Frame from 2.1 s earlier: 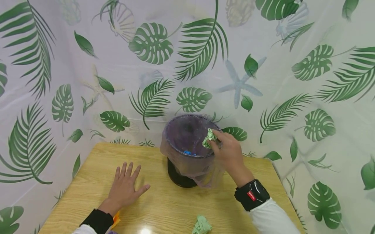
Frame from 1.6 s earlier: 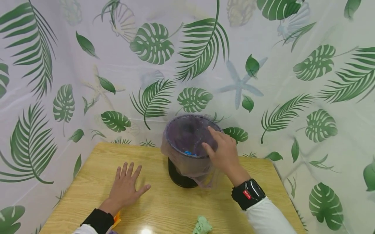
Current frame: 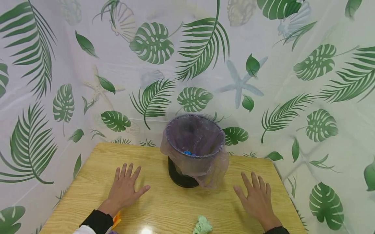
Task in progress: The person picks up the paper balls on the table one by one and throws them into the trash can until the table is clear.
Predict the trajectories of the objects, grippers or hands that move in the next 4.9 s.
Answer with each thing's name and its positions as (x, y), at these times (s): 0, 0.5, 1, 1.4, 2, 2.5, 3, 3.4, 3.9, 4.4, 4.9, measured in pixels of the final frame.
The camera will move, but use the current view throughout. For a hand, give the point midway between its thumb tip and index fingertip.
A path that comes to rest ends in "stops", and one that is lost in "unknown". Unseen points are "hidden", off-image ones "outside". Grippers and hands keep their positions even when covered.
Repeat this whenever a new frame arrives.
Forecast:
coral red paper ball: hidden hidden hidden hidden hidden (183, 201) (188, 153) (189, 140) hidden hidden hidden
left hand: (154, 171) (162, 179) (185, 214) (192, 233) outside (192, 197) (196, 152) (197, 138) (197, 138) (183, 139) (169, 150)

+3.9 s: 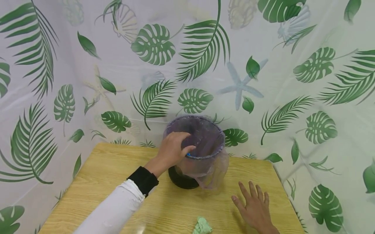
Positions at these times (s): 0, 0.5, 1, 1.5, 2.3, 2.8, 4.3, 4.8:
light green paper ball: (202, 227) (202, 227) (202, 227) (202, 227) (200, 226) (199, 228) (210, 140) (198, 153)
left hand: (197, 139) (183, 140) (169, 151) (158, 162) (158, 165) stops

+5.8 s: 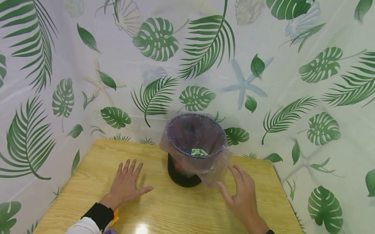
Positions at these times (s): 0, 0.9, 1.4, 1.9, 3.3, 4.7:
right hand: (227, 170) (206, 216) unknown

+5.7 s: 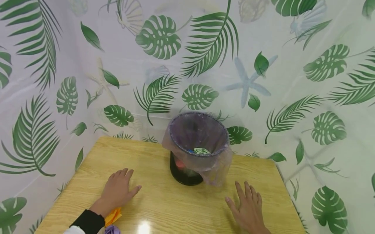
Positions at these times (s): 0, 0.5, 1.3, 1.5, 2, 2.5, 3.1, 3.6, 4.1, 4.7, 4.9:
orange paper ball: (113, 216) (113, 216) (121, 200) (131, 182) (154, 149) (175, 138) (190, 138) (187, 169) stops
left hand: (147, 174) (134, 193) (136, 190) (145, 178) (167, 146) (186, 137) (200, 136) (196, 139) (180, 145) (161, 175) (156, 187)

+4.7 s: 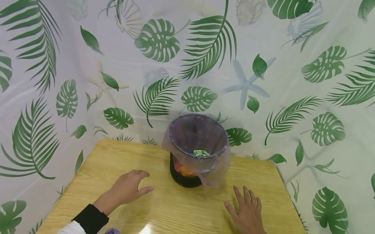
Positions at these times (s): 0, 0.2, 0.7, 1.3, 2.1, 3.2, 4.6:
purple paper ball: (112, 231) (112, 231) hidden hidden (146, 205) (187, 141) hidden
left hand: (160, 177) (156, 189) (141, 214) (133, 230) (155, 197) (191, 140) (189, 142)

